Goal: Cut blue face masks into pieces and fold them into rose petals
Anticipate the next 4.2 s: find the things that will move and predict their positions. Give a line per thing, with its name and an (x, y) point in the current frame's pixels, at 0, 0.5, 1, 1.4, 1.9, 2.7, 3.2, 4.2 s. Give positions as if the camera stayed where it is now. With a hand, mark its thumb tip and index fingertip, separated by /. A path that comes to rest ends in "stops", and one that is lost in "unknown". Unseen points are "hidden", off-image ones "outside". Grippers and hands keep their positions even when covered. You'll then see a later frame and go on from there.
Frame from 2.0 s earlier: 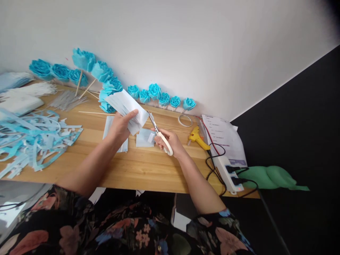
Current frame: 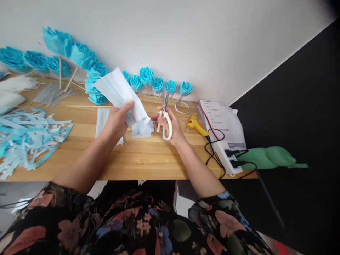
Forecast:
white-handled scissors: (165, 115) (163, 117) (166, 115) (155, 124) stops
pale blue pleated face mask: (121, 96) (134, 103) (122, 96) (111, 93) (122, 96) stops
left hand: (135, 100)/(133, 98) (146, 109)/(145, 107) (138, 106)/(131, 99) (129, 101)/(118, 92) (138, 106)/(132, 100) (140, 107)/(135, 101) stops
right hand: (156, 116)/(157, 109) (150, 122)/(155, 113) (155, 115)/(156, 112) (146, 131)/(144, 126) (147, 129)/(144, 123) stops

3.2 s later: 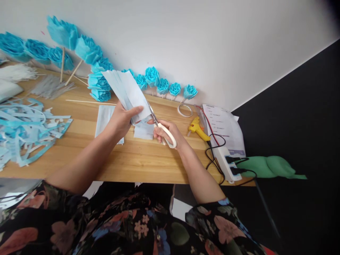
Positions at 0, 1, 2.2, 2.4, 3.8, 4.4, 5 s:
pale blue pleated face mask: (128, 96) (128, 96) (135, 97) (135, 97) (139, 102) stops
left hand: (145, 107)/(138, 100) (146, 107)/(138, 99) (151, 113)/(146, 105) (151, 112)/(146, 105) (150, 112)/(143, 102) (152, 113)/(145, 104) (149, 111)/(144, 104)

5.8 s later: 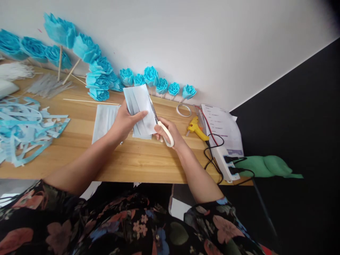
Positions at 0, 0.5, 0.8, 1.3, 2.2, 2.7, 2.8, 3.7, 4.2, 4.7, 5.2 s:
pale blue pleated face mask: (141, 110) (139, 109) (140, 109) (141, 111) (139, 111) (142, 118) (143, 119) (144, 120) (141, 120) (143, 124) (142, 124)
left hand: (149, 112)/(140, 101) (146, 110)/(138, 98) (147, 110)/(139, 96) (149, 112)/(140, 101) (145, 106)/(140, 99) (148, 110)/(139, 92) (150, 112)/(142, 93) (150, 112)/(142, 93) (146, 106)/(141, 102) (151, 111)/(146, 113) (149, 110)/(146, 112)

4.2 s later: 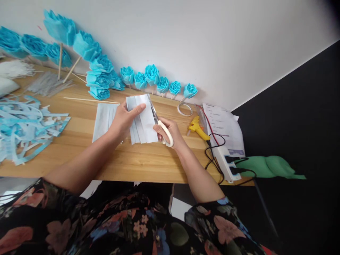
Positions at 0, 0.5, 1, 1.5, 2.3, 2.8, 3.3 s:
white-handled scissors: (160, 123) (159, 123) (159, 123) (160, 123) (160, 122) (164, 118) (166, 122)
left hand: (147, 104)/(142, 101) (152, 110)/(147, 112) (150, 109)/(147, 111) (151, 109)/(147, 113) (151, 110)/(148, 112) (144, 102)/(141, 110) (140, 98)/(150, 110)
right hand: (150, 125)/(149, 123) (150, 124)/(148, 120) (151, 125)/(148, 119) (150, 124)/(149, 121) (150, 125)/(149, 122) (155, 119)/(152, 114) (156, 126)/(156, 115)

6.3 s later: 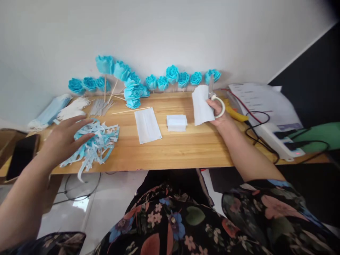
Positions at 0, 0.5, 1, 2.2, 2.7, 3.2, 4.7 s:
white-handled scissors: (214, 98) (212, 103) (207, 113) (214, 122) stops
pale blue pleated face mask: (202, 105) (198, 112) (168, 103) (170, 114) (164, 109) (171, 104) (170, 115)
left hand: (96, 133)/(96, 123) (194, 112)/(194, 108) (170, 101)/(167, 102) (164, 106)/(166, 109) (155, 101)/(156, 109) (170, 112)/(168, 110) unknown
right hand: (205, 100)/(202, 99) (201, 108)/(196, 106) (201, 115)/(200, 110) (181, 102)/(185, 112) (184, 102)/(183, 113) (185, 99)/(186, 111) (186, 100)/(191, 112)

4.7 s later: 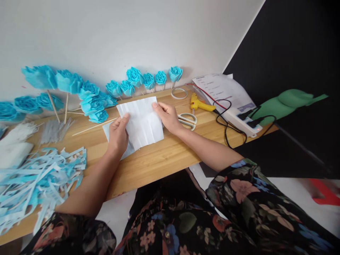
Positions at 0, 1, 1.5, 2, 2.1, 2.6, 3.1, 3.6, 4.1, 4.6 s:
pale blue pleated face mask: (141, 123) (143, 127) (137, 123) (142, 117) (144, 118) (139, 114) (137, 115) (140, 110) (143, 112) (143, 116)
right hand: (153, 103)/(162, 114) (154, 102)/(159, 115) (148, 110)/(154, 118) (155, 101)/(162, 112) (157, 99)/(162, 111) (154, 103)/(160, 114) (148, 107)/(158, 116) (153, 100)/(163, 111) stops

